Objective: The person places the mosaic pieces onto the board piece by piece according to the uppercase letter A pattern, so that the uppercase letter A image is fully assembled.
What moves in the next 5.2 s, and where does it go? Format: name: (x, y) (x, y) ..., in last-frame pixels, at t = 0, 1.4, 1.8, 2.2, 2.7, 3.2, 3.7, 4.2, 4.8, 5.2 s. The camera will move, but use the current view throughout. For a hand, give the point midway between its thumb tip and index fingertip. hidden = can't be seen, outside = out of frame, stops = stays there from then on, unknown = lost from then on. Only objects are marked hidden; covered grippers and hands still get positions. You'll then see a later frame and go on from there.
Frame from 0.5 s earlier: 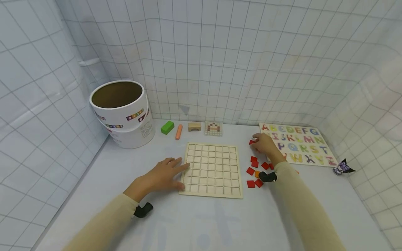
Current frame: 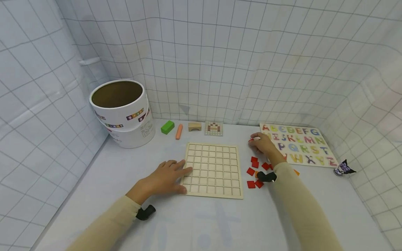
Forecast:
red square mosaic tile: (252, 141) (212, 148) stops
red square mosaic tile: (271, 167) (271, 167) (271, 167) (272, 165) (273, 166) (272, 157) (212, 150) (204, 152) stops
right hand: (242, 140) (214, 145) (267, 158) (267, 166) (267, 167) (266, 155) (207, 150) (199, 153) (217, 149) (256, 151)

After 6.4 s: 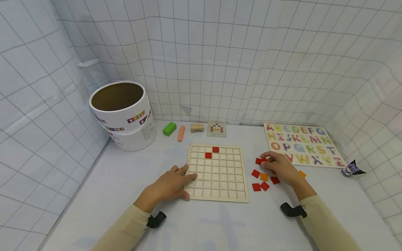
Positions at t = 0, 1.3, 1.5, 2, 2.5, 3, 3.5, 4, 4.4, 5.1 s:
red square mosaic tile: (264, 160) (223, 156) stops
red square mosaic tile: (259, 161) (259, 161) (259, 161) (259, 161) (259, 162) (260, 152) (233, 160) (230, 163) stops
right hand: (253, 161) (221, 152) (244, 145) (254, 160) (253, 163) (251, 152) (227, 161) (224, 164) (239, 157) (262, 168)

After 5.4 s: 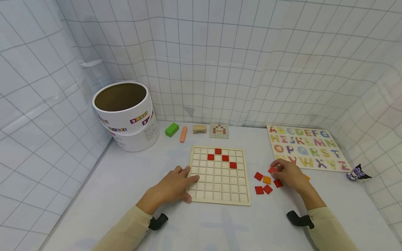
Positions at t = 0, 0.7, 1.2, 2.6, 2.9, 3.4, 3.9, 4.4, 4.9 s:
red square mosaic tile: (273, 170) (250, 166) (234, 171) stops
red square mosaic tile: (259, 176) (259, 176) hidden (258, 175) (258, 175) (258, 169) (238, 174) (234, 179) (234, 180)
right hand: (264, 170) (244, 165) (228, 172) (249, 175) (249, 176) (247, 170) (230, 174) (228, 180) (236, 181)

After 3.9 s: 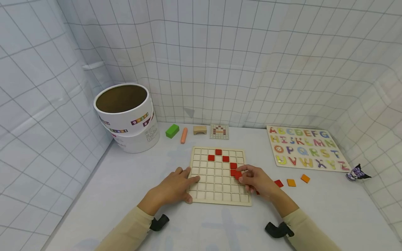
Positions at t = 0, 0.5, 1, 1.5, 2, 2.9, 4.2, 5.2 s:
red square mosaic tile: (279, 183) (279, 183) (279, 183) (279, 183) (278, 185) (251, 169) (203, 163) (203, 164)
right hand: (231, 174) (228, 181) (237, 182) (273, 185) (268, 185) (243, 168) (197, 164) (259, 183)

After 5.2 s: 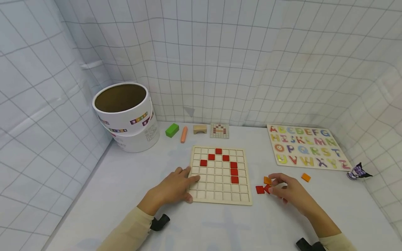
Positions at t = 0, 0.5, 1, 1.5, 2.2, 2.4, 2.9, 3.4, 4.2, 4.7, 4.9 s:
red square mosaic tile: (268, 189) (268, 189) (271, 191) (273, 181) (208, 169) (204, 169) stops
red square mosaic tile: (260, 190) (260, 190) (260, 190) (260, 190) (260, 190) (260, 190) (260, 190) (260, 190) (260, 191) (262, 182) (254, 175)
right hand: (259, 183) (261, 190) (263, 193) (265, 180) (202, 168) (198, 170) (197, 173) (247, 187) (253, 193) (251, 182) (244, 175)

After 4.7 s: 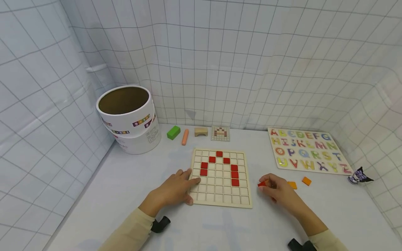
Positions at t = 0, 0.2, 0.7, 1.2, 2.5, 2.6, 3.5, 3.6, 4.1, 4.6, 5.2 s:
red square mosaic tile: (262, 184) (254, 177) (219, 172) (204, 179) stops
orange square mosaic tile: (307, 181) (307, 181) (307, 181) (307, 181) (307, 181) (307, 181) (294, 170) (288, 167) (244, 164) (227, 172) (227, 174)
right hand: (251, 185) (245, 178) (213, 173) (199, 180) (292, 180) (294, 180) (288, 168) (281, 164) (236, 164) (220, 173) (233, 168)

